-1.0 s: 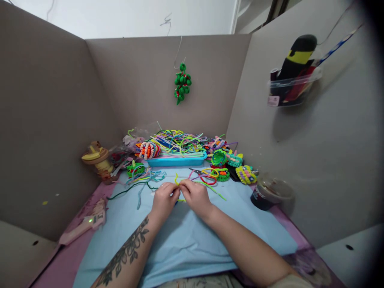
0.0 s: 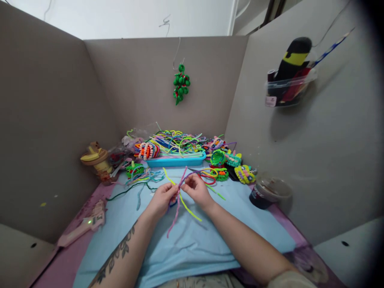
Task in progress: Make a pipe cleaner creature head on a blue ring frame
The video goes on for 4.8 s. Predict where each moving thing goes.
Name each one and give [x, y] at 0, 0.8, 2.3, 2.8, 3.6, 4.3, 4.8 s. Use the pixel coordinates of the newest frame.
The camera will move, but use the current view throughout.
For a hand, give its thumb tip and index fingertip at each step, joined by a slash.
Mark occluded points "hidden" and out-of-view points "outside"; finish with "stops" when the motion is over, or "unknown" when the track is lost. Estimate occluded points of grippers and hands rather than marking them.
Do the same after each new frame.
left hand: [179, 185]/[176, 194] [182, 186]/[179, 193] [179, 184]/[177, 191] [180, 186]/[179, 192] [180, 187]/[178, 189] [184, 192]/[181, 196] [180, 187]/[179, 194]
right hand: [181, 185]/[182, 185] [182, 178]/[182, 182] [184, 188]/[182, 191] [188, 181]/[185, 182] [181, 188]/[183, 189] stops

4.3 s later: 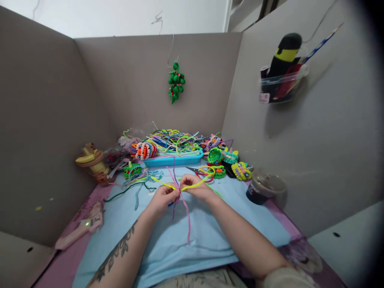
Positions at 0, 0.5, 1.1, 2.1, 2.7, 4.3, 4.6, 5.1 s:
yellow, pink and purple pipe cleaner bundle: [180, 190] [176, 186] [177, 188] [176, 186] [173, 189] [188, 176] [187, 176] [183, 181]
left hand: [180, 191]/[178, 195] [177, 186]/[176, 193] [177, 189]/[178, 194] [177, 186]/[176, 189] [174, 189]/[169, 195] [163, 185]/[161, 175] [164, 183]/[164, 176] [163, 179]/[162, 186]
right hand: [179, 189]/[181, 187] [177, 189]/[176, 186] [177, 191]/[179, 187] [178, 188]/[175, 184] [176, 190]/[175, 191] [189, 172]/[187, 175] [187, 172]/[186, 176] [183, 179]/[181, 183]

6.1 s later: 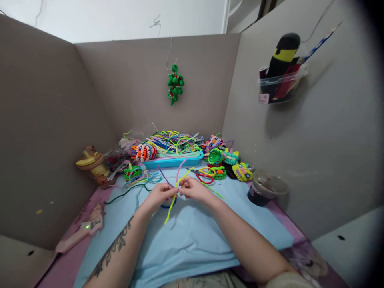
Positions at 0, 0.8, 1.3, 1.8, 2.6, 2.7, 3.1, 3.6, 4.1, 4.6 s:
yellow, pink and purple pipe cleaner bundle: [177, 190] [169, 182] [167, 181] [172, 183] [175, 187] [176, 187] [176, 188] [177, 186] [179, 183] [180, 183]
left hand: [178, 190]/[175, 196] [171, 180]/[169, 187] [171, 179]/[167, 188] [174, 181]/[172, 187] [179, 185]/[178, 192] [179, 185]/[178, 192] [179, 185]/[179, 193] [179, 187]/[177, 190] [177, 187]/[177, 188] [178, 190]/[176, 191]
right hand: [180, 192]/[180, 186] [169, 196]/[170, 196] [181, 188]/[178, 191] [176, 191]/[175, 188] [175, 195]/[180, 196] [174, 196]/[180, 197] [174, 198]/[181, 197] [176, 185]/[178, 185] [179, 181]/[182, 184] [179, 179]/[181, 184]

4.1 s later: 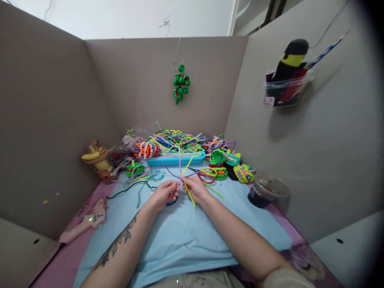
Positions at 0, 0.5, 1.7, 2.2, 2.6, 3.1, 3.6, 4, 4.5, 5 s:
yellow, pink and purple pipe cleaner bundle: [181, 181] [182, 181] [184, 183] [188, 176] [188, 176] [188, 175] [178, 183] [178, 181] [178, 184] [179, 184]
left hand: [179, 185]/[179, 186] [180, 188]/[178, 189] [182, 188]/[179, 190] [180, 186]/[178, 190] [180, 187]/[178, 192] [171, 178]/[173, 178] [180, 187]/[178, 184] [179, 185]/[176, 184] [178, 186]/[176, 189] [179, 186]/[178, 189]
right hand: [181, 179]/[184, 183] [182, 177]/[183, 182] [181, 176]/[183, 184] [186, 173]/[188, 178] [187, 173]/[190, 177] [188, 172]/[191, 175] [178, 182]/[181, 184] [177, 184]/[181, 185] stops

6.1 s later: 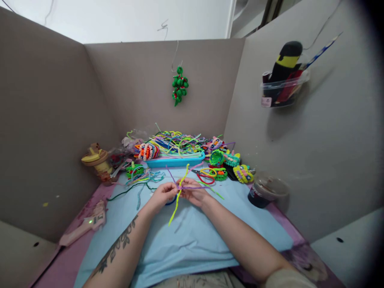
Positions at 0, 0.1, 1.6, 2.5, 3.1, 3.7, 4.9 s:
left hand: [179, 190]/[175, 194] [180, 191]/[176, 195] [174, 188]/[174, 192] [176, 183]/[175, 187] [181, 187]/[179, 187] [183, 185]/[180, 188] [177, 183]/[174, 187]

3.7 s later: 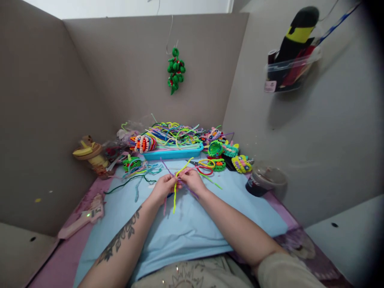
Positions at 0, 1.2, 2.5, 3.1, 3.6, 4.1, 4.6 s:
yellow, pink and purple pipe cleaner bundle: [177, 177] [172, 175] [181, 179] [189, 164] [169, 173] [171, 174] [165, 172]
left hand: [180, 177]/[177, 180] [174, 175]/[171, 179] [173, 185]/[172, 185] [164, 170]/[163, 171] [169, 172]/[172, 171] [172, 175]/[172, 175] [167, 170]/[169, 172]
right hand: [178, 174]/[181, 175] [180, 175]/[179, 172] [180, 179]/[180, 182] [191, 163]/[192, 163] [180, 178]/[171, 178] [174, 178]/[173, 178] [171, 185]/[171, 188]

